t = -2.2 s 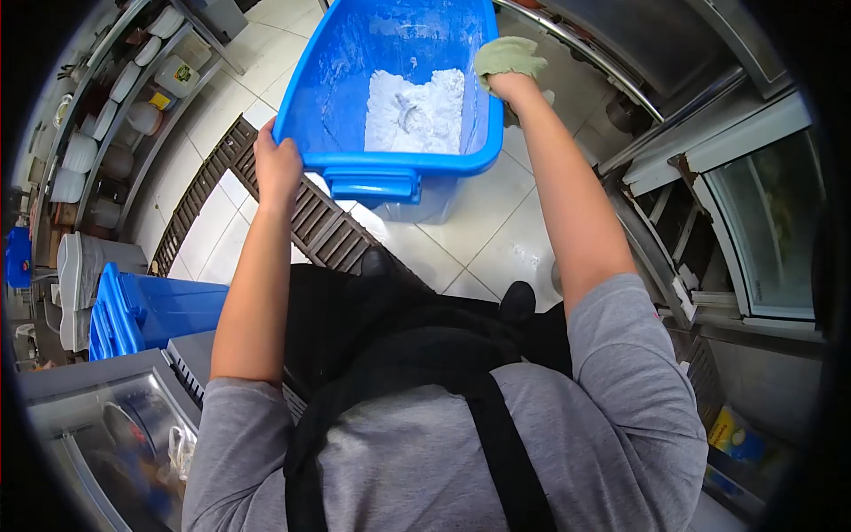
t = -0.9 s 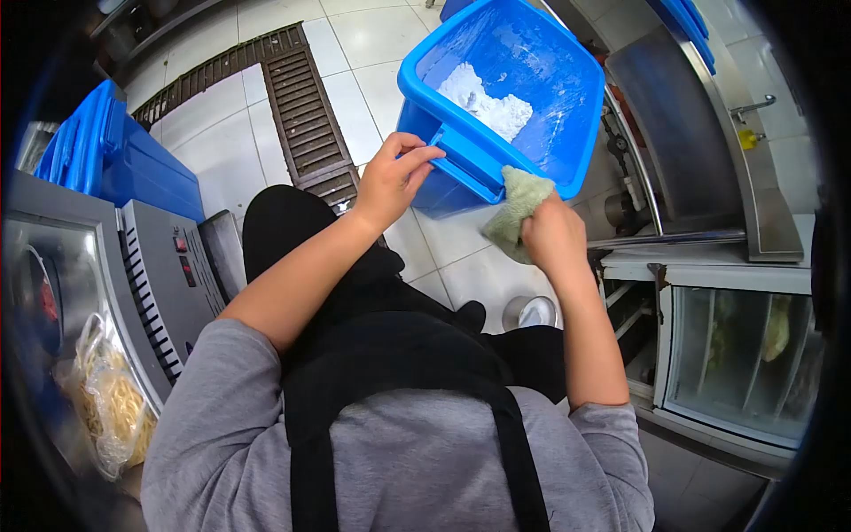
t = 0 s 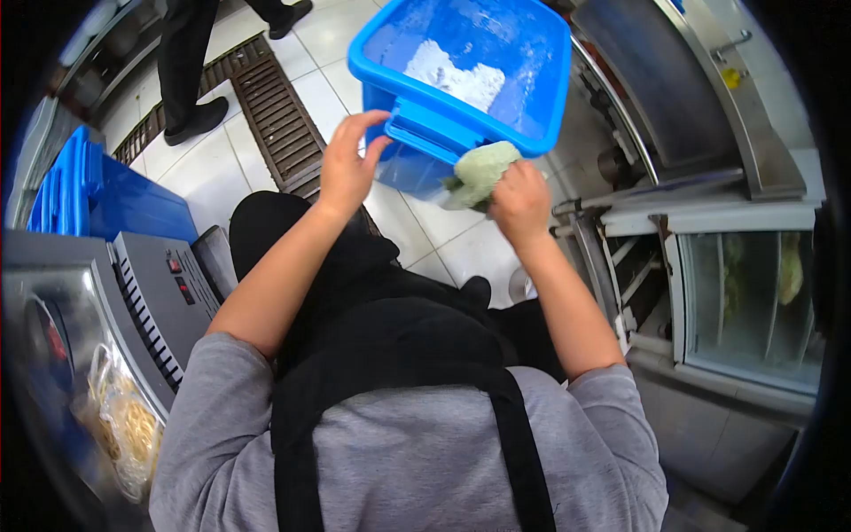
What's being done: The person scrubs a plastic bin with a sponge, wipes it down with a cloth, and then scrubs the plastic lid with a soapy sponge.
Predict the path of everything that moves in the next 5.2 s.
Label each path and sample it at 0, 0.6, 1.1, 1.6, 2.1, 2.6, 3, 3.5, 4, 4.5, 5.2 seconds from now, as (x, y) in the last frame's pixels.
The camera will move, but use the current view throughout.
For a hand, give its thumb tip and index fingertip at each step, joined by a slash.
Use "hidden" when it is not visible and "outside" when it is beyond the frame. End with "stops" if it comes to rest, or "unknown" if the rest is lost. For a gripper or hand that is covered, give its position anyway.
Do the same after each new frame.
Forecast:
large blue plastic bin: (456, 82) (446, 91) (445, 85) (438, 89) (469, 87) (482, 95) (453, 84) (449, 88) (444, 81) (462, 75) (462, 75)
green cloth: (479, 174) (468, 185) (496, 228) (487, 247) (466, 153) (407, 209) (479, 134) (573, 88) (563, 168) (590, 213) (598, 369)
left hand: (389, 136)/(385, 109) (429, 94)/(438, 53) (420, 57)/(432, 56) (450, 54)/(449, 49) (538, 165)/(534, 137) (497, 174)/(445, 148) (446, 88)/(408, 99) (417, 80)/(407, 79) (357, 24)/outside (502, 18)/outside (559, 132)/(596, 116)
right hand: (488, 187)/(490, 184) (473, 203)/(466, 188) (540, 218)/(543, 210) (535, 235)/(527, 231) (492, 169)/(500, 162) (430, 187)/(416, 183) (502, 131)/(516, 126) (600, 98)/(586, 88) (601, 145)/(594, 138) (638, 196)/(625, 189) (629, 387)/(634, 377)

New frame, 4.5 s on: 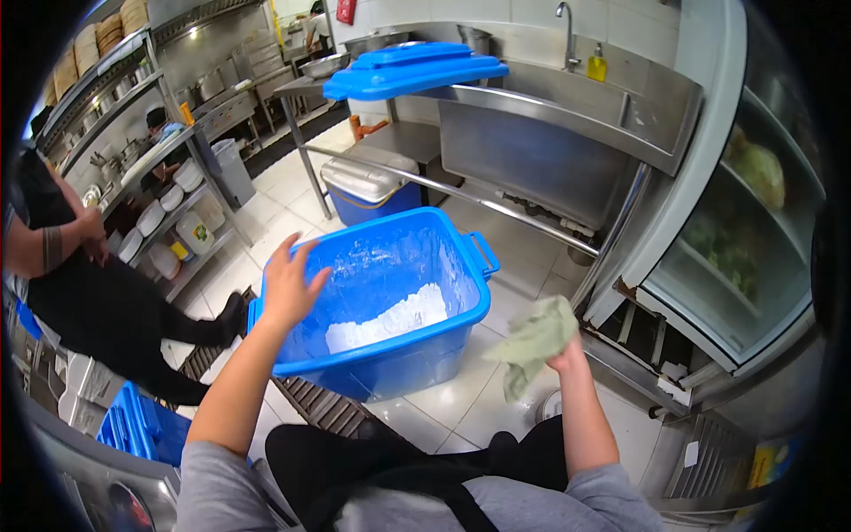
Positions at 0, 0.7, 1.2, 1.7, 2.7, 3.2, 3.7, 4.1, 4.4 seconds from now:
green cloth: (535, 342) (645, 448) (690, 475) stops
blue plastic bin lid: (415, 70) (415, 70) (415, 70) (415, 70) (413, 80) (433, 195) (482, 272) (502, 306) (439, 335)
left hand: (329, 273)/(316, 241) (443, 312)/(459, 278) (386, 313)/(407, 268) (374, 303)/(377, 266) (336, 281)/(348, 254) (267, 214)/(311, 214) (381, 315)/(380, 303) (436, 363)/(416, 348) (421, 359)/(397, 355)
right hand: (559, 300)/(541, 305) (684, 444)/(684, 431) (728, 447)/(720, 445) (628, 328)/(625, 319) (419, 74)/(422, 72) (518, 301)/(497, 273) (549, 324)/(532, 316) (560, 338)/(547, 327) (481, 416)/(489, 392)

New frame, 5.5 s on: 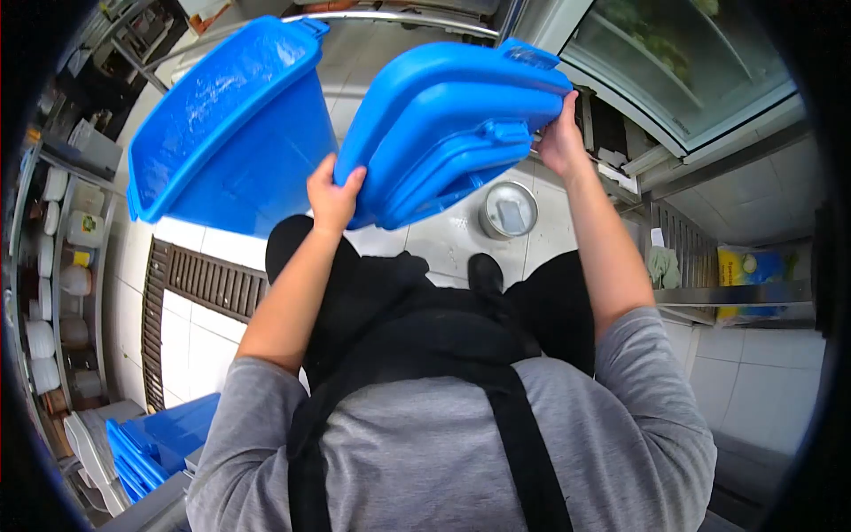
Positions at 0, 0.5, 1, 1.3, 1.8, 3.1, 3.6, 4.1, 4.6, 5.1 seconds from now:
blue plastic bin lid: (452, 133) (433, 168) (420, 139) (383, 145) (382, 151) (364, 147) (347, 155) (342, 163) (343, 159) (349, 165)
soapy grey sponge: (509, 214) (512, 209) (515, 204) (514, 206) (514, 191) (521, 185) (527, 198) (518, 176) (360, 106) (340, 133)
left hand: (365, 162)/(347, 167) (394, 180)/(381, 164) (373, 154)/(360, 141) (317, 156)/(304, 148) (306, 162)/(294, 160) (317, 144)/(303, 144) (315, 148)/(305, 143) (316, 146)/(305, 141) (320, 140)/(311, 137) (325, 134)/(323, 134)
right hand: (575, 91)/(543, 93) (499, 121)/(484, 124) (494, 210)/(509, 191) (498, 215)/(510, 192) (514, 193)/(516, 190) (520, 182)/(525, 189) (530, 195)/(531, 193) (515, 164)/(517, 165) (376, 116)/(375, 108) (369, 135)/(367, 128)

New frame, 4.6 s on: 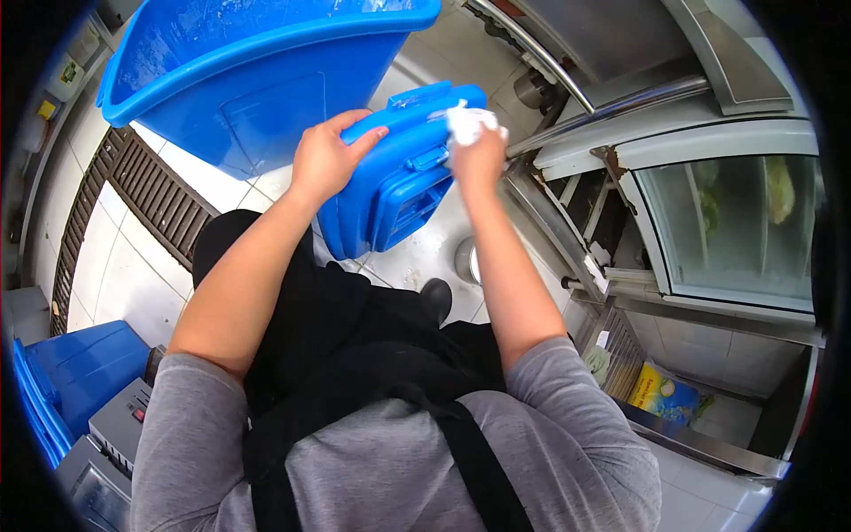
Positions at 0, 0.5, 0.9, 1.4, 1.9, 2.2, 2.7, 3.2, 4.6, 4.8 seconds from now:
blue plastic bin lid: (399, 170) (404, 182) (403, 201) (420, 210) (430, 196) (421, 196) (413, 191) (417, 191) (395, 191) (409, 185)
soapy grey sponge: (468, 130) (436, 153) (481, 146) (473, 152) (464, 170) (455, 170) (448, 154) (494, 157) (501, 168) (504, 159)
left hand: (383, 128)/(368, 113) (394, 126)/(385, 119) (416, 166)/(409, 137) (425, 176)/(416, 145) (425, 175)/(416, 150) (418, 175)/(415, 147) (409, 174)/(407, 144) (403, 176)/(400, 148) (398, 173)/(409, 140) (396, 173)/(399, 141)
right hand: (449, 130)/(452, 119) (434, 151)/(435, 140) (464, 139)/(469, 128) (461, 143)/(467, 137) (457, 160)/(461, 144) (459, 149)/(464, 141) (451, 134)/(457, 132) (479, 145)/(491, 131) (498, 163)/(494, 144) (493, 157)/(486, 143)

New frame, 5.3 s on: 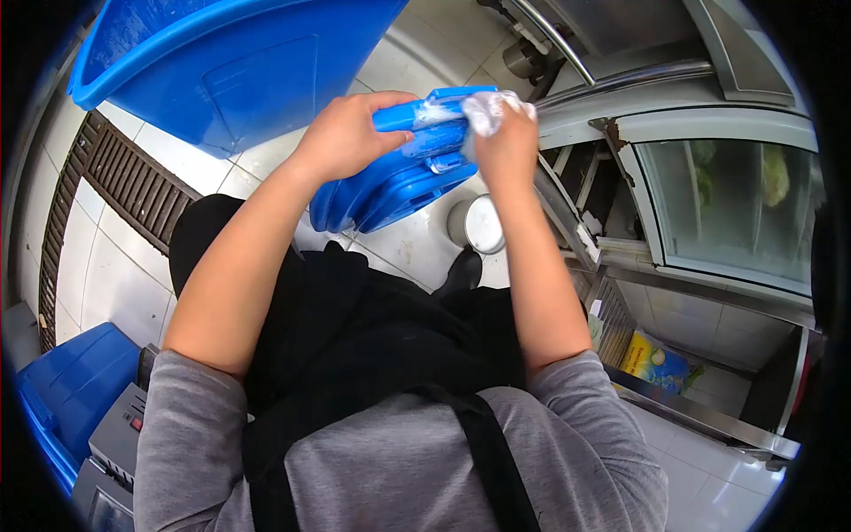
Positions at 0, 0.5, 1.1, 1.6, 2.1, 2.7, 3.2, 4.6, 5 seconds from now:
blue plastic bin lid: (406, 162) (412, 164) (410, 164) (412, 165) (417, 168) (424, 168) (437, 182) (453, 220) (455, 216)
soapy grey sponge: (489, 117) (505, 119) (499, 120) (496, 117) (498, 118) (513, 125) (529, 143) (520, 189) (515, 194)
left hand: (405, 134)/(405, 100) (409, 137)/(412, 100) (410, 135)/(413, 102) (415, 138)/(416, 100) (418, 142)/(421, 105) (418, 143)/(421, 110) (421, 156)/(425, 124) (443, 213)/(419, 167) (444, 210)/(419, 167)
right hand: (475, 108)/(472, 100) (478, 110)/(474, 103) (485, 104)/(490, 96) (475, 105)/(474, 100) (478, 106)/(482, 102) (498, 110)/(499, 102) (518, 145)/(520, 122) (508, 197)/(513, 170) (506, 199)/(499, 179)

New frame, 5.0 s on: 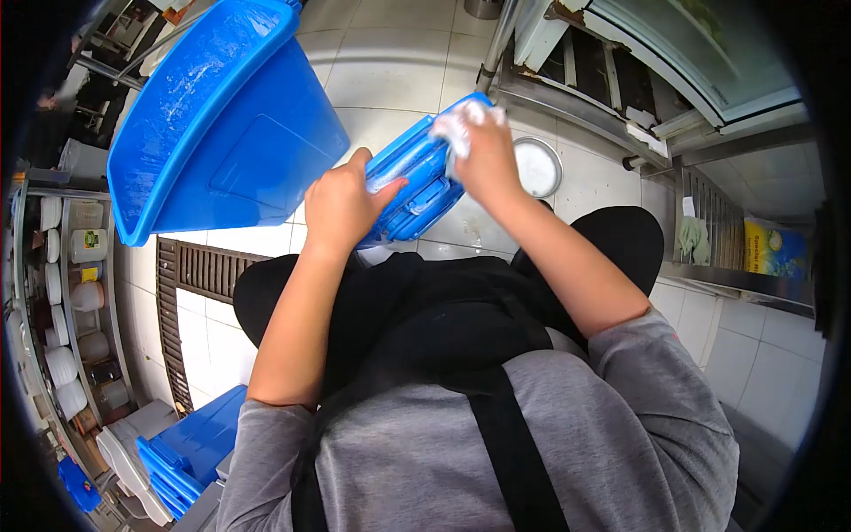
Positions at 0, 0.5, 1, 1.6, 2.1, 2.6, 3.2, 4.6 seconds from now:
blue plastic bin lid: (419, 180) (427, 160) (400, 159) (390, 192) (400, 194) stops
soapy grey sponge: (464, 129) (495, 113) (465, 112) (435, 121) (445, 124) (447, 134) (453, 120) (454, 126)
left hand: (402, 180)/(364, 160) (409, 199)/(383, 196) (380, 202)/(369, 184) (380, 198)/(379, 175) (388, 201)/(386, 180) (389, 205)/(387, 182) stops
right hand: (461, 138)/(438, 126) (484, 114)/(472, 92) (450, 109)/(440, 88) (427, 118)/(410, 113) (445, 125)/(417, 116) (442, 133)/(420, 123) (448, 134)/(419, 120) (451, 129)/(427, 119)

